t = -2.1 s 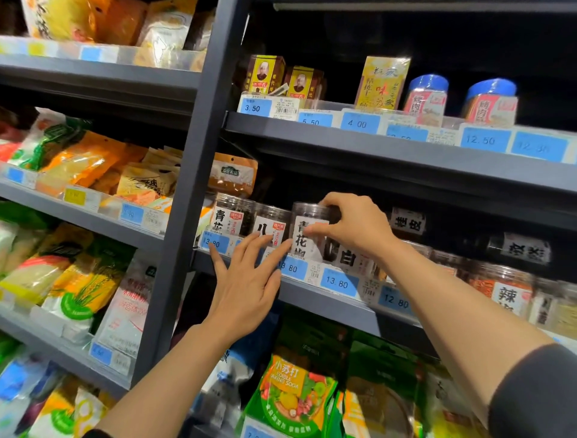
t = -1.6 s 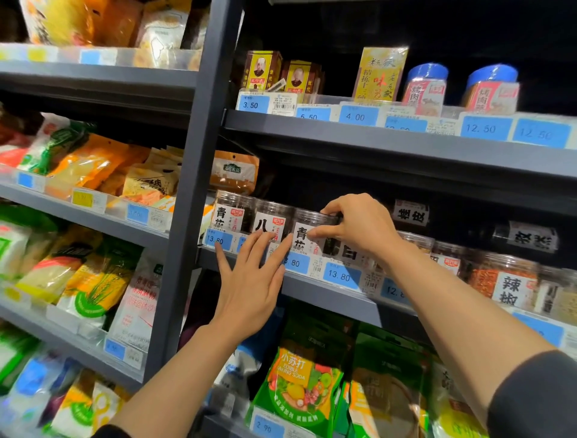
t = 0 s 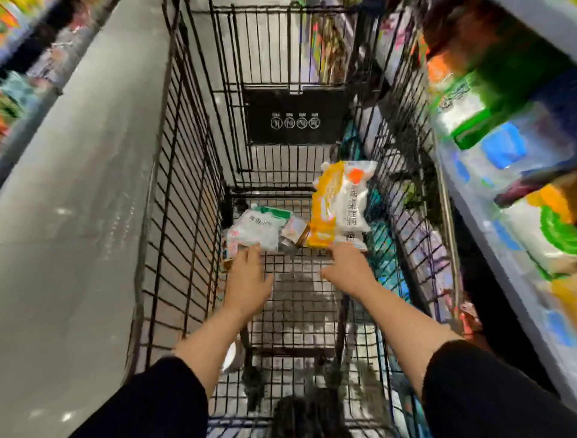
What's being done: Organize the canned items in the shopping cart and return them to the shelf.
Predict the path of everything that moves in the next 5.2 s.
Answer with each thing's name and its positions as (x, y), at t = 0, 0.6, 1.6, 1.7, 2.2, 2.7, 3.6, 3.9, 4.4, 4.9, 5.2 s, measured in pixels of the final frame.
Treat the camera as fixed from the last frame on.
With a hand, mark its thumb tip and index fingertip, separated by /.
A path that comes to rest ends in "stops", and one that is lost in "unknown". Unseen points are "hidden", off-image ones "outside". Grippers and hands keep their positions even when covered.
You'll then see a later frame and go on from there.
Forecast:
cinnamon bark jar: (230, 248) (230, 248) (230, 248) (235, 244) (232, 246) (258, 227) hidden hidden hidden hidden hidden
crushed chili jar: (292, 234) (292, 234) (234, 279) (230, 287) (229, 287) (223, 264) outside hidden hidden hidden hidden
left hand: (275, 273)/(258, 241) (264, 275)/(240, 254) (253, 283)/(226, 273) (248, 290)/(222, 283) (244, 292)/(218, 284) (242, 265)/(220, 261) unknown
right hand: (321, 268)/(326, 256) (305, 246)/(288, 228) (248, 235)/(244, 248) (246, 253)/(246, 256) (220, 261)/(244, 250) (267, 233)/(278, 226) unknown

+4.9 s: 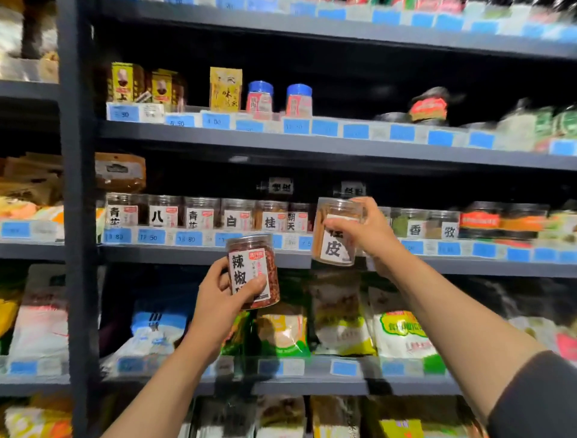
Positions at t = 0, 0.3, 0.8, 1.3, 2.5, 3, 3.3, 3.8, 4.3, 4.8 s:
cinnamon bark jar: (337, 232) (380, 206) (265, 219) (219, 209) (309, 198) (279, 204) (273, 204) (270, 218) stops
crushed chili jar: (252, 271) (284, 256) (214, 262) (160, 258) (224, 252) (220, 251) (220, 254) (229, 258) (312, 233) (347, 197)
left hand: (262, 281)/(245, 257) (292, 264)/(275, 241) (226, 269)/(216, 256) (171, 266)/(158, 249) (234, 244)/(225, 233) (233, 245)/(221, 233) (233, 248)/(221, 239) (241, 249)/(233, 240) (312, 236)/(304, 218) (316, 263)/(303, 230)
right hand: (324, 220)/(344, 203) (368, 193)/(388, 178) (256, 209)/(273, 192) (209, 199)/(225, 183) (295, 196)/(314, 171) (275, 196)/(287, 186) (261, 198)/(280, 178) (264, 208)/(279, 193) (307, 225)/(312, 205) (340, 185)/(355, 170)

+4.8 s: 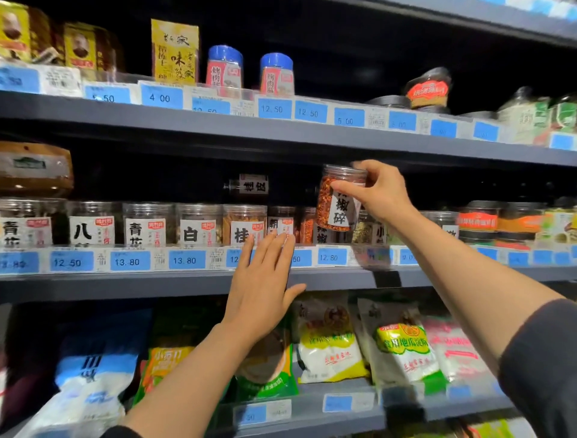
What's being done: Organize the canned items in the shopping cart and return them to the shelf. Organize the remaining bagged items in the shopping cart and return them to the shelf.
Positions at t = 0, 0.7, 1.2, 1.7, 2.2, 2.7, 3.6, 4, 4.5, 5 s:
crushed chili jar: (340, 199) (326, 226) (326, 227) (321, 226) stops
left hand: (304, 283)/(286, 240) (302, 282)/(285, 240) (301, 283)/(285, 240) (292, 292)/(288, 241) unknown
right hand: (333, 184)/(348, 165) (316, 224)/(326, 208) (329, 218)/(327, 212) (309, 227)/(323, 199) unknown

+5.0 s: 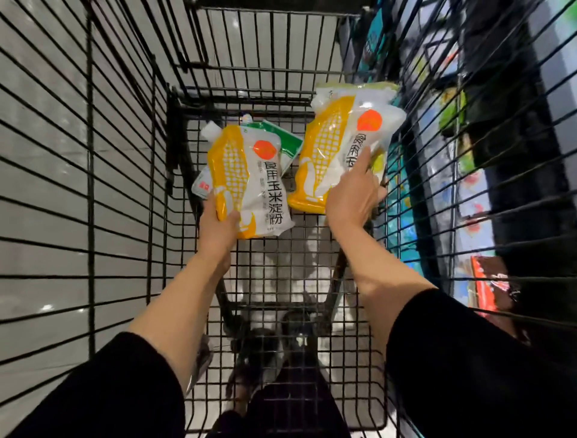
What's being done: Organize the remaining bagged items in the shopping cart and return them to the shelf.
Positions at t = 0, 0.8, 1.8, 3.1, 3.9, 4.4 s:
yellow and white corn starch pouch: (249, 182) (201, 177) (144, 177) hidden outside outside
yellow and white corn starch pouch: (343, 149) (245, 195) (190, 202) hidden outside outside
white and green baking soda bag: (281, 144) (281, 144) (263, 167) hidden outside outside
left hand: (238, 213)/(228, 189) (244, 223)/(229, 211) (181, 228)/(157, 207) unknown
right hand: (350, 181)/(375, 144) (260, 210)/(274, 181) (289, 182)/(280, 160) unknown

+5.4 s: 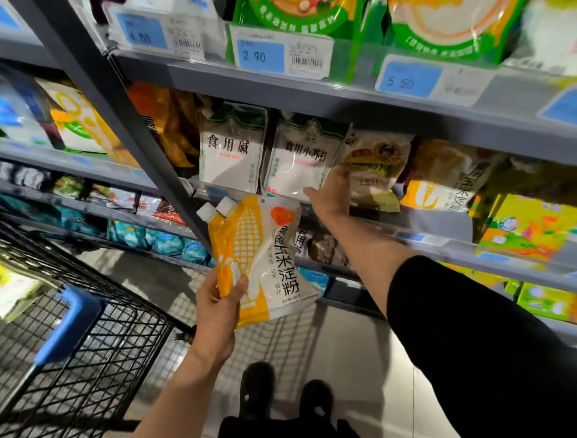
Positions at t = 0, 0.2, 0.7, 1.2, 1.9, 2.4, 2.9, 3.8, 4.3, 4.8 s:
yellow and white corn starch pouch: (217, 237) (235, 236) (407, 245) (387, 258) (385, 243) (387, 245) (421, 256) (486, 193) (492, 193) (428, 227)
yellow and white corn starch pouch: (263, 260) (281, 259) (433, 270) (492, 237) (464, 187) (463, 184) (471, 190) hidden hidden hidden
left hand: (246, 279)/(241, 261) (262, 276)/(255, 255) (398, 286)/(379, 272) (336, 263)/(334, 264) (331, 258)/(337, 256) (334, 258)/(343, 257) (372, 258)/(377, 250) (438, 223)/(429, 177) (402, 224)/(406, 197) (26, 295)/(25, 268)
right hand: (310, 188)/(331, 174) (296, 211)/(308, 230) (422, 268)/(425, 248) (491, 238)/(500, 218) (471, 181)/(495, 185) (426, 213)/(441, 180) (410, 238)/(402, 231) (467, 226)/(510, 191) (440, 230)/(471, 203) (99, 254)/(85, 252)

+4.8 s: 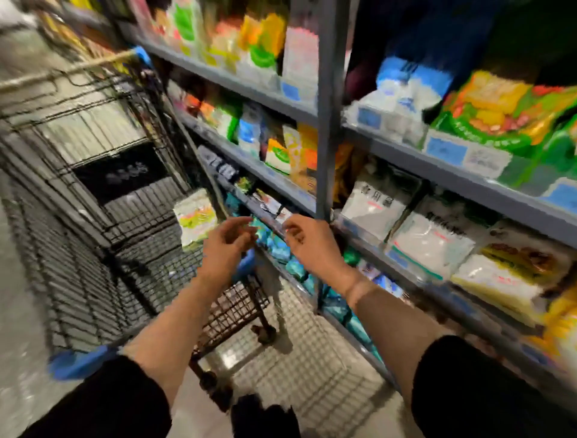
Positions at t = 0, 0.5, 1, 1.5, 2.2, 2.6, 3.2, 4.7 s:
white and green potato starch bag: (196, 220) (196, 220) (196, 220) (191, 221) (167, 251) (163, 256) (142, 253) (91, 269)
white and green potato starch bag: hidden (186, 198) (186, 198) (186, 198) (192, 211) (195, 209) (159, 239) (122, 264)
clear jar with silver lid: hidden (149, 336) (149, 336) hidden hidden hidden hidden (171, 309)
left hand: (245, 240)/(251, 226) (128, 252)/(122, 242) (170, 248)/(163, 244) (182, 245)/(175, 240) (162, 261)/(155, 257) (159, 267)/(151, 261) (159, 247)/(152, 254) (109, 280)/(85, 271)
right hand: (289, 235)/(282, 231) (167, 229)/(173, 221) (196, 231)/(205, 223) (197, 236)/(205, 212) (184, 226)/(193, 220) (201, 217)/(201, 216) (162, 261)/(159, 240) (173, 319)/(167, 298)

